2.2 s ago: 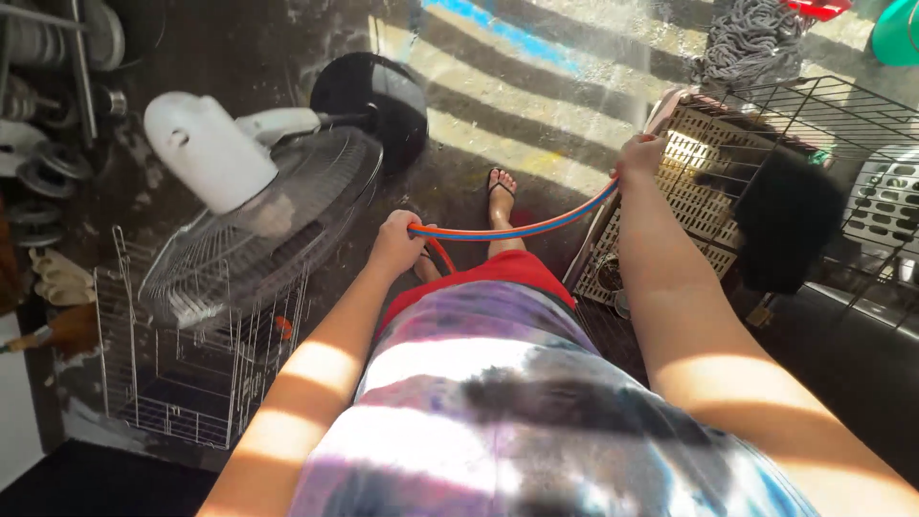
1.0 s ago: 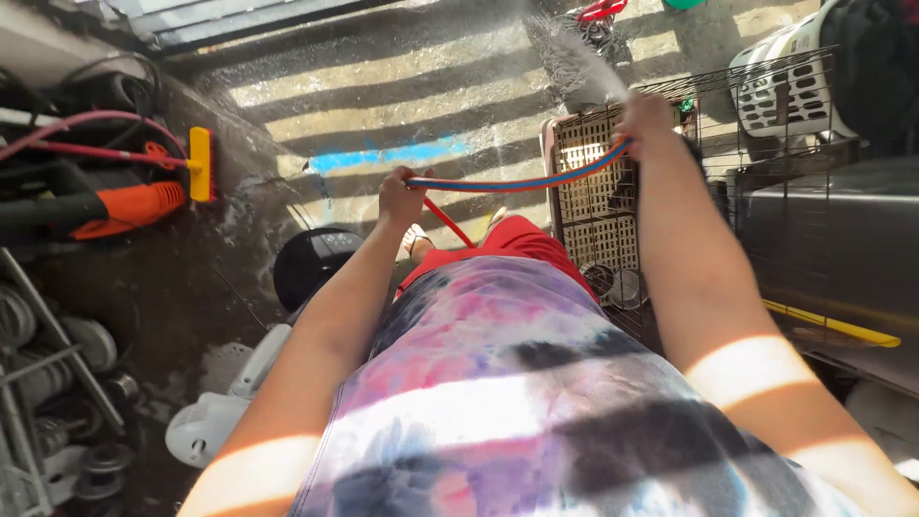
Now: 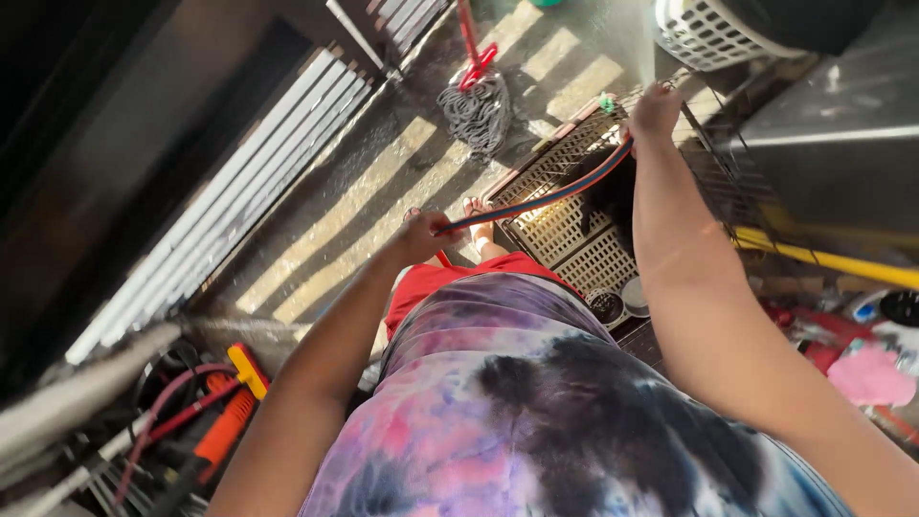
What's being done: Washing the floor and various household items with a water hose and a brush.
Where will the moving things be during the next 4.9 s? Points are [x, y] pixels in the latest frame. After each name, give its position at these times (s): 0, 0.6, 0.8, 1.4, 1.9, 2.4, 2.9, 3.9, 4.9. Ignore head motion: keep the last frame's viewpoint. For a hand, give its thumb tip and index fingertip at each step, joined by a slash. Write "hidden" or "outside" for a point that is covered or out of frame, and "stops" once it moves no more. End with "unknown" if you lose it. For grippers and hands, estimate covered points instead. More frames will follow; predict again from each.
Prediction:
orange and blue water hose: [543, 201] [533, 211] [515, 200] [519, 196] [520, 224] [460, 289] [401, 384] [456, 342] [538, 510]
left hand: [459, 233]/[447, 232] [451, 214]/[444, 233] [433, 226]/[417, 242] [440, 236]/[427, 251] [449, 246]/[443, 258] [423, 362]/[416, 370] [410, 449]/[417, 444] [439, 447]/[432, 438] outside
right hand: [657, 81]/[656, 83] [599, 90]/[601, 97] [568, 77]/[569, 86] [585, 88]/[578, 100] [534, 133]/[532, 144] [409, 196]/[415, 199] [304, 337]/[311, 326] [445, 246]/[435, 238] [459, 486]/[450, 474]

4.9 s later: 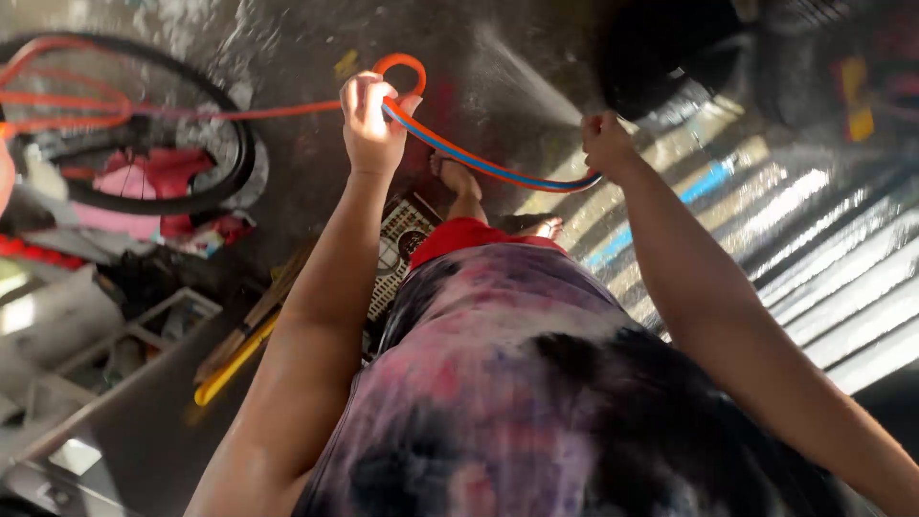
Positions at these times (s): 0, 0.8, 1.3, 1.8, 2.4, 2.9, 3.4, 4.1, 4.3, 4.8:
orange and blue water hose: [488, 168] [425, 53] outside outside outside outside outside outside outside outside
left hand: [421, 99]/[395, 98] [307, 10]/[290, 29] outside outside outside outside outside outside outside outside
right hand: [585, 124]/[596, 128] outside outside outside outside outside outside outside outside outside

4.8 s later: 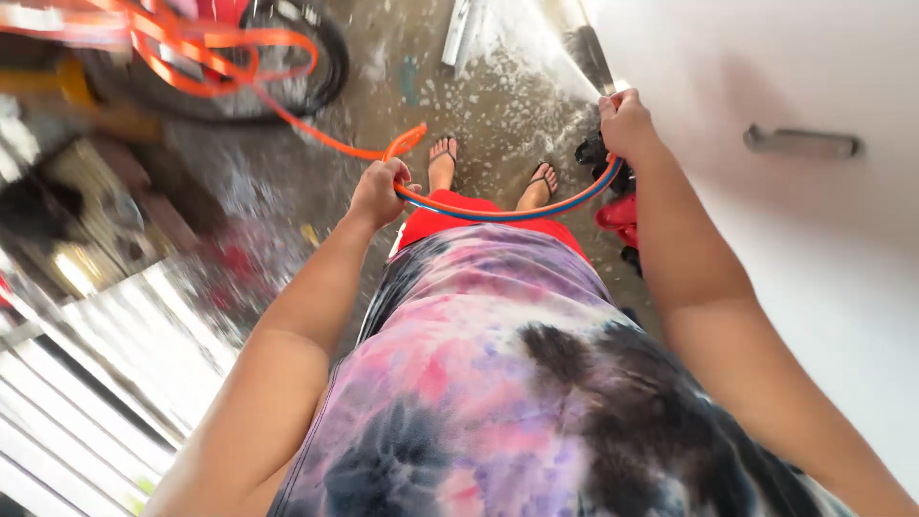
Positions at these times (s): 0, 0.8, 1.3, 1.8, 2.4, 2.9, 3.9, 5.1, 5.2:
orange and blue water hose: [510, 217] [499, 246] [423, 207] [420, 111] outside outside [408, 143] [512, 324] [503, 324]
left hand: [418, 186]/[403, 178] [410, 258]/[394, 265] [326, 217]/[326, 227] [328, 186]/[318, 202] [325, 51]/[314, 83] [342, 41]/[306, 67] [279, 104]/[258, 103] [443, 309]/[419, 288] [432, 322]/[409, 307]
right hand: [600, 99]/[610, 103] [496, 129]/[507, 121] [407, 71]/[422, 56] outside outside outside [535, 114]/[536, 134] [620, 227]/[630, 231] [588, 239]/[600, 240]

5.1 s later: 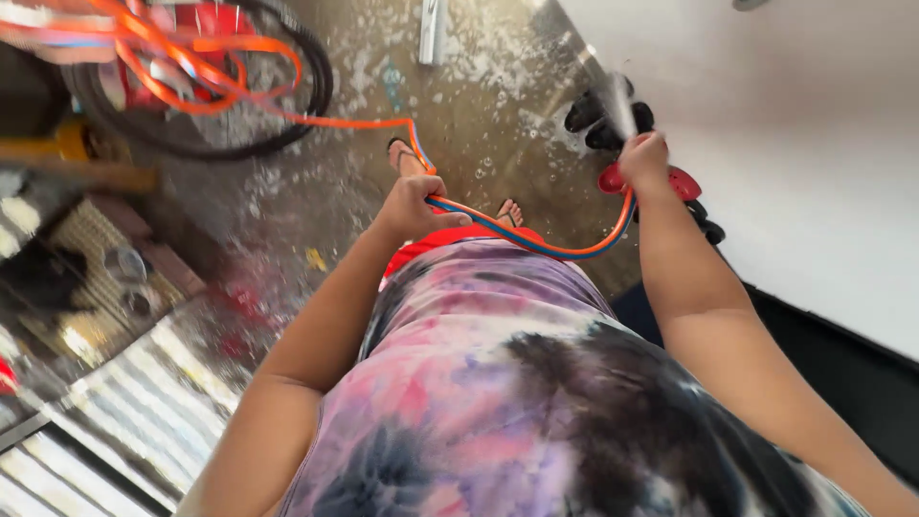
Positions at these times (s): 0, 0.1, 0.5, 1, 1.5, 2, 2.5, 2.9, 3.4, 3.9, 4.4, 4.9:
orange and blue water hose: [538, 247] [529, 252] [480, 275] [403, 367] [394, 399] [500, 352] [596, 408] [561, 377] [485, 281] [418, 172] outside outside
left hand: [462, 221]/[433, 206] [452, 240]/[425, 231] [393, 305]/[377, 319] [341, 403]/[344, 398] [336, 440]/[353, 428] [407, 397]/[390, 390] [546, 395]/[524, 367] [518, 370]/[495, 342] [430, 329]/[412, 307] [381, 214]/[378, 201] [351, 9]/[349, 31] outside
right hand: [628, 132]/[640, 138] [597, 158]/[610, 158] [514, 195]/[527, 189] [342, 309]/[351, 293] [316, 361]/[323, 345] [527, 239]/[540, 234] [692, 394]/[686, 399] [630, 338]/[633, 341] [488, 177]/[498, 180] [411, 63]/[427, 71] outside outside

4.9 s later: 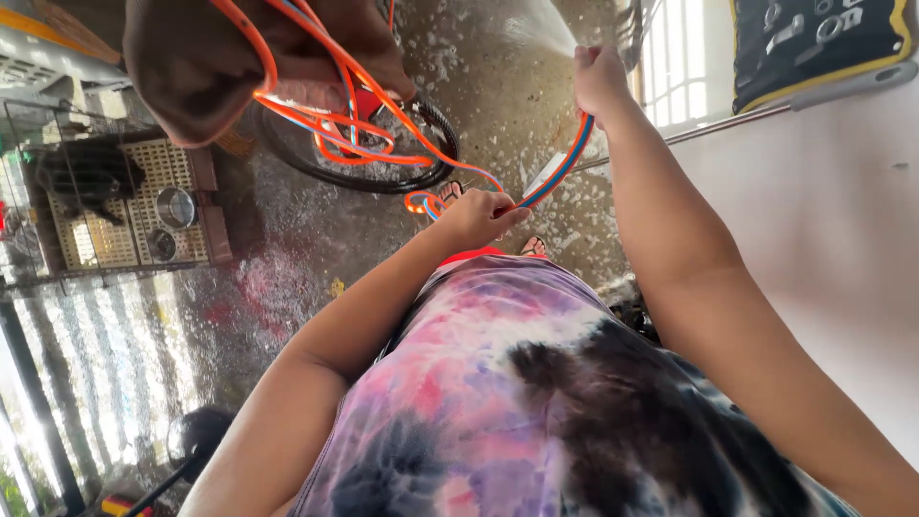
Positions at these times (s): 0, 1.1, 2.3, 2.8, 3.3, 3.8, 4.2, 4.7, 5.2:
orange and blue water hose: [563, 167] [496, 282] [428, 492] outside outside outside outside outside outside
left hand: [525, 214]/[509, 222] [463, 219]/[467, 208] [530, 474]/[534, 455] outside outside outside outside outside outside
right hand: [577, 48]/[584, 59] [577, 309]/[572, 318] outside outside outside outside outside outside outside

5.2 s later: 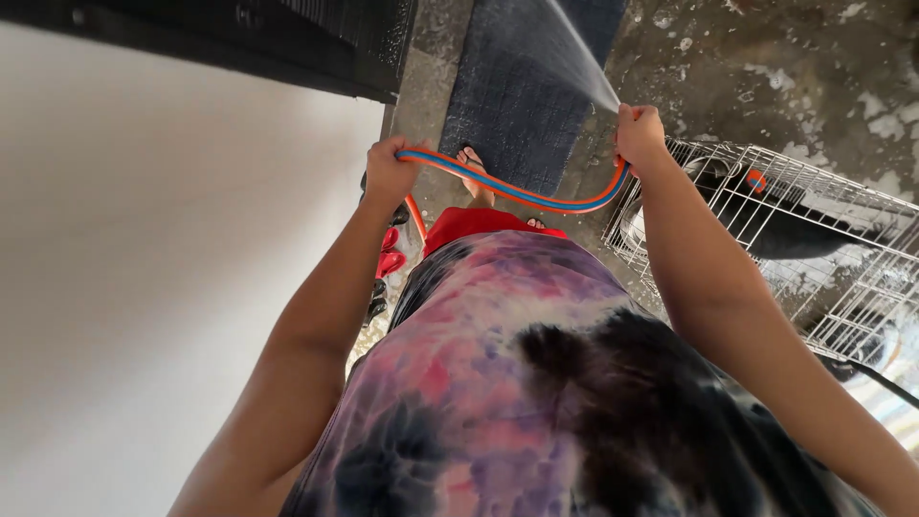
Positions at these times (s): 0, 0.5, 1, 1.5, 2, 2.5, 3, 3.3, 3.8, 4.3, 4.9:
orange and blue water hose: [520, 195] [535, 196] [549, 203] [597, 215] [622, 251] [631, 275] [626, 219] [656, 159] [684, 108] [662, 157] [639, 209]
left hand: [427, 146]/[406, 166] [453, 137]/[428, 147] [473, 137]/[454, 143] [527, 196]/[509, 214] [547, 287]/[543, 310] [557, 316]/[553, 337] [563, 285]/[560, 307] [585, 225]/[584, 251] [602, 181]/[599, 202] [591, 238]/[589, 261] [578, 282]/[581, 306]
right hand: [622, 104]/[626, 116] [665, 117]/[668, 133] [654, 146]/[665, 158] [651, 167]/[660, 185] [615, 142]/[624, 141] [618, 166]/[628, 159] [628, 111]/[636, 118] [631, 19]/[647, 29] outside [603, 27]/[614, 22] [562, 106]/[573, 99]

